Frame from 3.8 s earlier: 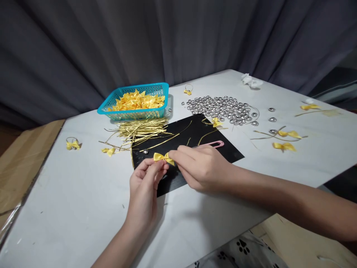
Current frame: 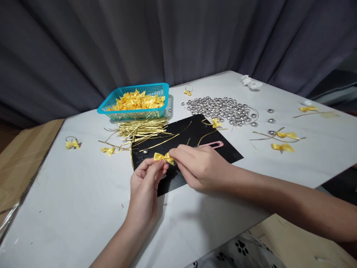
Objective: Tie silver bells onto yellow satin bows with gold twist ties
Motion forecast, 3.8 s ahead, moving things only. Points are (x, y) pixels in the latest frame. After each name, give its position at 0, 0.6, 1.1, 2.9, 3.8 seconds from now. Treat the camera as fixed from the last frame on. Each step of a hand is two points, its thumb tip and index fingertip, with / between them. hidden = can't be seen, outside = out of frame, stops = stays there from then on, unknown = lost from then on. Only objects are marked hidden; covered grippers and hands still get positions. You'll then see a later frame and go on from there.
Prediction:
yellow satin bow: (164, 158) (162, 157) (163, 154) (177, 185) (171, 168)
left hand: (165, 159)/(161, 163) (165, 158)/(162, 161) (165, 158)/(161, 155) (161, 208)/(185, 198) (167, 170)/(169, 177)
right hand: (180, 159)/(172, 161) (181, 162)/(174, 164) (176, 162)/(170, 162) (177, 187)/(174, 185) (182, 178)/(173, 180)

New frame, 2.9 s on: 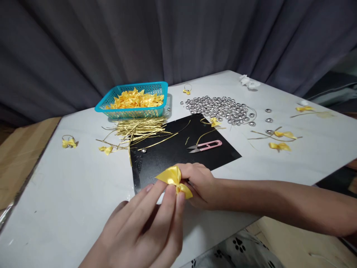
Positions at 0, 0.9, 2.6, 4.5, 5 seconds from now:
yellow satin bow: (176, 183) (169, 166) (175, 171) (168, 169) (174, 176)
left hand: (160, 207)/(184, 196) (166, 168)/(168, 176) (170, 170)/(182, 190) unknown
right hand: (176, 186)/(172, 184) (181, 176)/(171, 178) (193, 174)/(181, 177) (182, 174)/(180, 184) (185, 181)/(182, 195)

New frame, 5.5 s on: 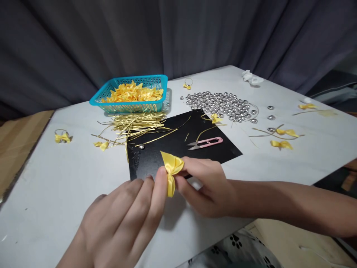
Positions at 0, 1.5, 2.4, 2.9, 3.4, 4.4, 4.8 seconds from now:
yellow satin bow: (171, 171) (171, 185) (168, 160) (167, 160) (166, 161) (169, 167) (169, 167)
gold twist tie: hidden hidden hidden hidden (186, 175) (192, 155) (191, 153)
left hand: (153, 205)/(177, 181) (152, 226)/(182, 208) (158, 170)/(155, 165) (167, 165)/(164, 166) (165, 159)/(170, 168) (169, 162)/(172, 172) (170, 162)/(174, 171)
right hand: (176, 177)/(177, 189) (180, 190)/(169, 193) (182, 173)/(176, 179) (179, 174)/(174, 182) (176, 177)/(170, 179) (181, 158)/(179, 173) (181, 156)/(179, 172)

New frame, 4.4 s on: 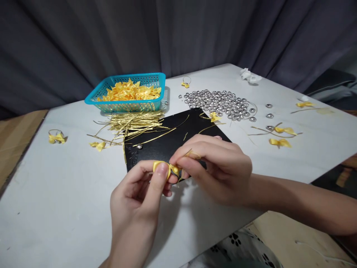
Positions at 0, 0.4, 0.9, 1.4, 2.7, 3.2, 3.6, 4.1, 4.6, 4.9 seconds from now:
yellow satin bow: (167, 168) (167, 169) (167, 169) (167, 168) (165, 163) (154, 152) (158, 156) (160, 160) stops
gold twist tie: (191, 155) (190, 154) (190, 154) (188, 153) hidden (184, 165) hidden hidden hidden hidden
left hand: (167, 163)/(170, 173) (168, 162)/(172, 172) (168, 162)/(171, 174) (169, 162)/(171, 173) (167, 177)/(168, 175) (152, 151)/(150, 153) (156, 153)/(152, 153) (159, 156)/(152, 158) stops
right hand: (179, 158)/(177, 175) (179, 157)/(178, 173) (178, 158)/(179, 175) (178, 157)/(179, 177) (175, 165)/(168, 172) (181, 144)/(167, 141) (178, 152)/(166, 156) (179, 153)/(168, 160) (180, 155)/(167, 161) (176, 159)/(168, 164)

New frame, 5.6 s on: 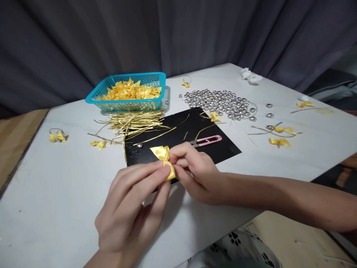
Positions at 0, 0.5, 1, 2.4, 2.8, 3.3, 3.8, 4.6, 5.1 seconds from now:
yellow satin bow: (165, 161) (167, 167) (170, 172) (166, 161) (167, 164) stops
gold twist tie: hidden hidden hidden (196, 155) (193, 158) (190, 157) stops
left hand: (165, 178)/(175, 167) (156, 195)/(175, 182) (158, 201)/(180, 185) (161, 163)/(166, 174) (164, 163)/(174, 173) (165, 164)/(175, 178) (165, 165)/(175, 179) (167, 162)/(177, 175) (166, 163)/(176, 176)
right hand: (172, 167)/(172, 168) (173, 173)/(173, 172) (172, 177)/(167, 171) (180, 157)/(177, 165) (178, 160)/(174, 170) (176, 159)/(173, 168) (175, 160)/(174, 169) (178, 160)/(173, 172) (174, 160)/(171, 167)

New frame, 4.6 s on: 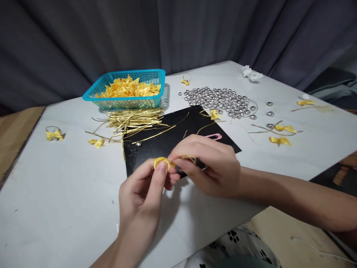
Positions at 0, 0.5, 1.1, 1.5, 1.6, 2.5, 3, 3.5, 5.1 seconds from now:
yellow satin bow: (165, 163) (164, 163) (164, 163) (164, 163) (164, 162) (162, 160) (164, 156) (168, 161) (173, 172)
left hand: (166, 161)/(176, 174) (165, 162)/(176, 175) (166, 162)/(176, 176) (166, 161)/(177, 173) (166, 161)/(177, 173) (166, 160)/(175, 173) (165, 162)/(174, 167) (155, 187)/(162, 164) unknown
right hand: (177, 159)/(173, 171) (174, 159)/(170, 166) (176, 157)/(170, 165) (175, 157)/(170, 166) (174, 157)/(170, 166) (176, 157)/(166, 167) (175, 164)/(176, 176) (182, 170)/(178, 182) (175, 174)/(167, 178)

